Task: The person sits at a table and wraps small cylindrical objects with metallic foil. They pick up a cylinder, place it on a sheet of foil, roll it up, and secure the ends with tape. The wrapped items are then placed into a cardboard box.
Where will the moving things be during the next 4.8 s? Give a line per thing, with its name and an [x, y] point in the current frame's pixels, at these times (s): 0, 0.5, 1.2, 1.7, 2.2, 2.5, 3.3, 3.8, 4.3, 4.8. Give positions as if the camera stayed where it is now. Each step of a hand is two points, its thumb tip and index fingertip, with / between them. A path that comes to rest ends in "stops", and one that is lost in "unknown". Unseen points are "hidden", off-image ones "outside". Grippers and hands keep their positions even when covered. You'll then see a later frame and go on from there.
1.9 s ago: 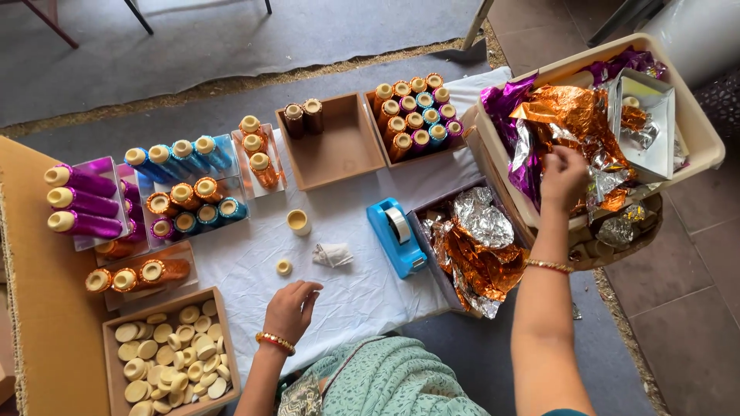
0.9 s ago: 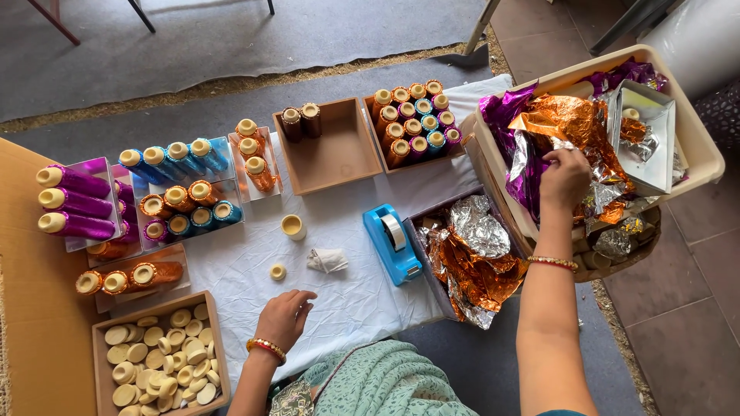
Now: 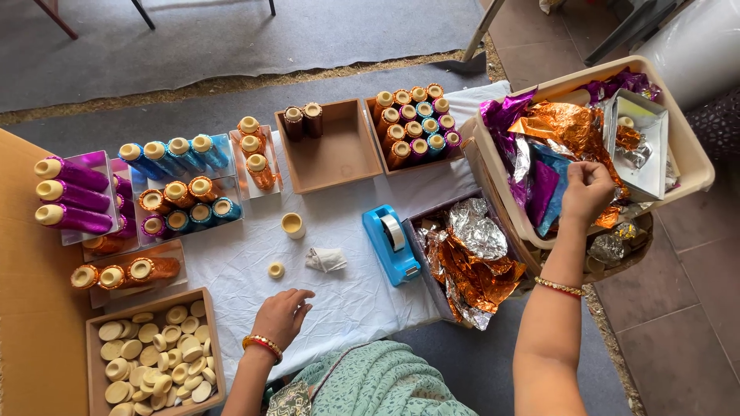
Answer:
crinkled orange foil sheets: [569, 131] [577, 136] [567, 121] [581, 141] [581, 141] [581, 141] [581, 141] [581, 141] [572, 136] [563, 146]
purple and silver foil sheet: [526, 179] [526, 179] [552, 158] [518, 171] [531, 170] [532, 173] [495, 185] [503, 162] [522, 177] [499, 162]
blue foil sheet: [555, 185] [545, 196] [545, 196] [545, 196] [545, 196] [545, 196] hidden hidden hidden hidden
left hand: [310, 306]/[312, 297] [312, 310]/[313, 301] [315, 314]/[316, 305] [324, 312]/[325, 302] [330, 312]/[332, 302] [331, 313]/[333, 304] [446, 245]/[468, 236] [482, 212]/[518, 188] [491, 204]/[508, 193] [481, 204]/[502, 182]
right hand: [572, 163]/[574, 165] [559, 157]/[553, 153] [579, 146]/[579, 145] [540, 182]/[538, 171] [543, 179]/[542, 166] [548, 183]/[550, 160] [494, 214]/[490, 208] [507, 209]/[527, 184] [559, 188]/[556, 186] [510, 203]/[511, 189]

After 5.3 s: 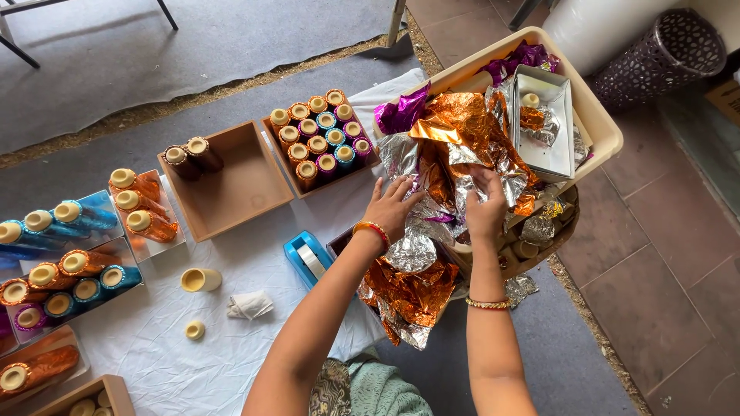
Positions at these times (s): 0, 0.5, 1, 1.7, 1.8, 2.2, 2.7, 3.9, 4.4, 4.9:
crinkled orange foil sheets: [462, 136] [463, 131] [469, 123] [478, 121] [480, 121] [480, 117] [476, 137] [488, 119] [499, 114] [479, 123]
purple and silver foil sheet: [407, 168] [405, 163] [410, 167] [408, 161] [408, 161] [406, 160] [412, 170] [411, 159] [422, 158] [409, 163]
left hand: [396, 218]/[423, 192] [396, 215]/[423, 191] [399, 217]/[423, 193] [394, 217]/[423, 192] [394, 218]/[422, 192] [394, 215]/[422, 192] [394, 206]/[410, 166] [405, 214]/[431, 198] [402, 218]/[430, 197] [396, 206]/[424, 172]
right hand: [470, 191]/[474, 173] [460, 196]/[475, 180] [465, 187]/[464, 171] [470, 168]/[475, 179] [473, 167]/[476, 178] [477, 166]/[482, 183] [421, 207]/[436, 179] [454, 176]/[469, 165] [476, 166]/[490, 163] [455, 184]/[479, 168]

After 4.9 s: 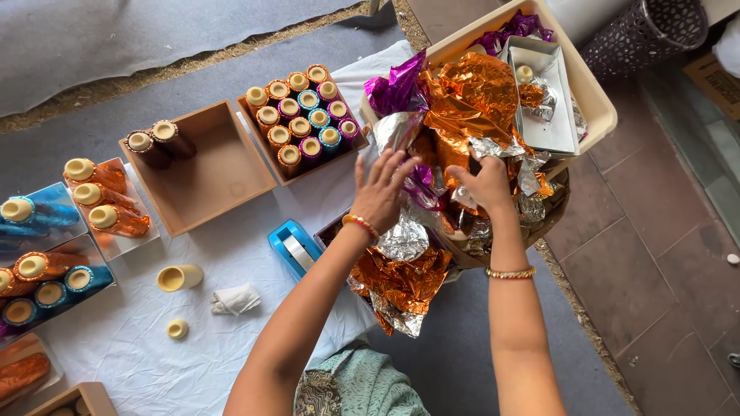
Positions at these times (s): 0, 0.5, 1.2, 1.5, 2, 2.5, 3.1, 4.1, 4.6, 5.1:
crinkled orange foil sheets: [474, 104] [493, 90] [493, 90] [493, 90] [493, 90] [495, 103] [496, 97] [490, 106] stops
purple foil piece: [395, 88] [395, 88] [395, 88] [395, 88] [395, 88] [395, 88] [393, 87] [407, 76] [403, 77] [392, 87]
purple and silver foil sheet: [401, 148] [438, 148] [452, 153] [452, 150] [434, 154] [429, 158] stops
left hand: [387, 194]/[416, 158] [390, 190]/[401, 164] [396, 192]/[413, 183] [391, 197]/[408, 184] [443, 248]/[460, 225] [402, 183]/[405, 177] [391, 156]/[404, 161] [393, 136]/[405, 136] [415, 138]/[419, 135] [405, 137]/[404, 143]
right hand: [448, 169]/[472, 150] [473, 155]/[484, 144] [491, 161]/[497, 163] [493, 164]/[492, 165] [426, 191]/[423, 164] [455, 193]/[447, 159] [448, 181]/[447, 153] [442, 182]/[438, 161] [441, 181]/[437, 163] [434, 180]/[437, 165]

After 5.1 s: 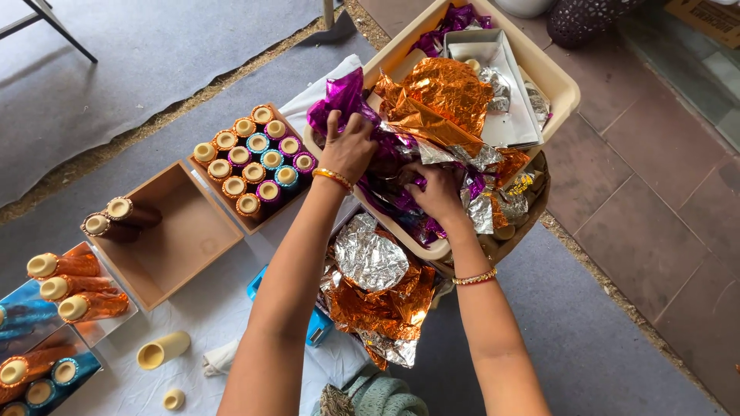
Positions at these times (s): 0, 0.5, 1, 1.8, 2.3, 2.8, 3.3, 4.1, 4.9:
brown and silver foil sheet: hidden hidden hidden [291, 133] [277, 236] [314, 232] [329, 262] [341, 266] [204, 404]
purple foil piece: [339, 102] [342, 94] [339, 92] [349, 92] [335, 108] [358, 160] [429, 217] hidden hidden
purple and silver foil sheet: [391, 162] [388, 168] [389, 165] [426, 151] [450, 156] [439, 154] [378, 139] [342, 229] [342, 229]
left hand: [365, 148]/[366, 154] [369, 150]/[372, 146] [370, 165]/[373, 159] [203, 101]/[185, 101] [216, 157]/[230, 166] [309, 173]/[269, 133] [418, 243]/[423, 229] [347, 197]/[349, 195] outside
right hand: [405, 186]/[404, 170] [404, 188]/[404, 186] [408, 178]/[407, 176] [380, 189]/[373, 189] [362, 192]/[362, 174] [395, 160]/[397, 152] [413, 184]/[400, 160] [397, 235]/[394, 213] [257, 400]/[239, 407]

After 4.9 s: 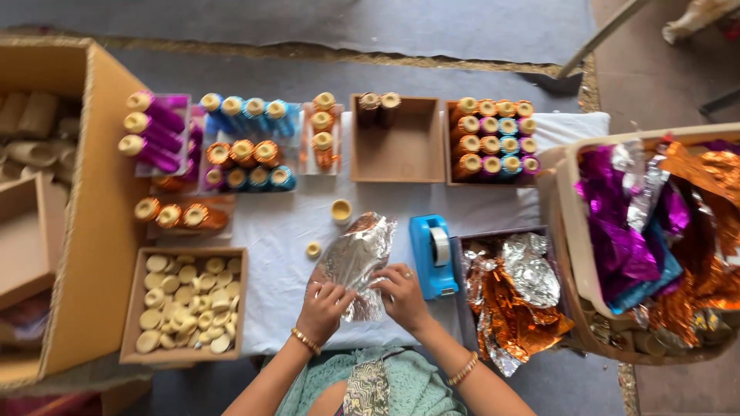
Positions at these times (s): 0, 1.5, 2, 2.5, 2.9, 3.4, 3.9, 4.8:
cream hollow cylinder: [341, 211] [317, 260] [332, 265] [339, 258] [327, 267] [357, 257] [348, 252] [351, 252]
brown and silver foil sheet: [358, 263] [329, 233] [327, 235] [327, 230] [332, 234] [355, 236] [346, 227] [346, 222]
small cream cap: [313, 250] hidden hidden hidden hidden hidden [276, 242] [277, 241]
left hand: [342, 302]/[353, 293] [331, 282]/[331, 274] [320, 285]/[327, 279] [327, 266]/[329, 260] [292, 242]/[291, 230] [326, 245]/[344, 229] [304, 261]/[309, 234] [338, 263]/[334, 258]
right hand: [386, 290]/[375, 285] [322, 274]/[313, 247] [370, 251]/[369, 230] [346, 267]/[341, 246] [341, 284]/[328, 257] [377, 267]/[359, 247] [366, 265]/[351, 240] [372, 271]/[367, 242]

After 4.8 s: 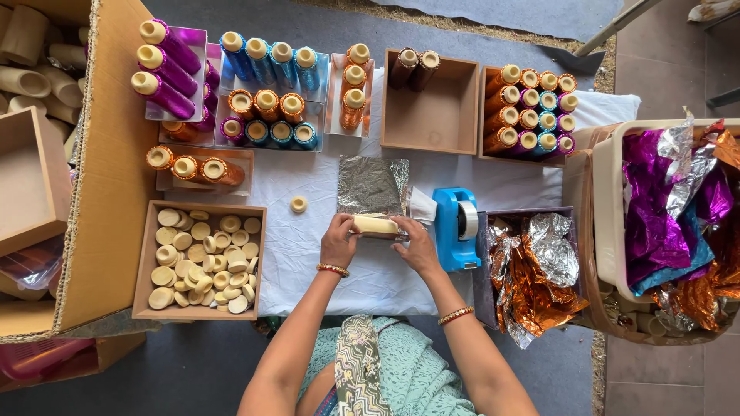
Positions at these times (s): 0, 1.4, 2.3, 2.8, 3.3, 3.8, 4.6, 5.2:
left hand: [359, 234]/[356, 229] [352, 229]/[349, 226] [360, 226]/[353, 220] [364, 222]/[364, 211] [374, 234]/[385, 222] [373, 231]/[372, 214] [374, 216]/[374, 202] [369, 224]/[369, 210]
right hand: [392, 247]/[392, 218] [391, 245]/[391, 222] [393, 242]/[395, 220] [394, 236]/[394, 223] [391, 235]/[391, 215] [391, 236]/[392, 212] [391, 223]/[392, 206] [387, 228]/[393, 208]

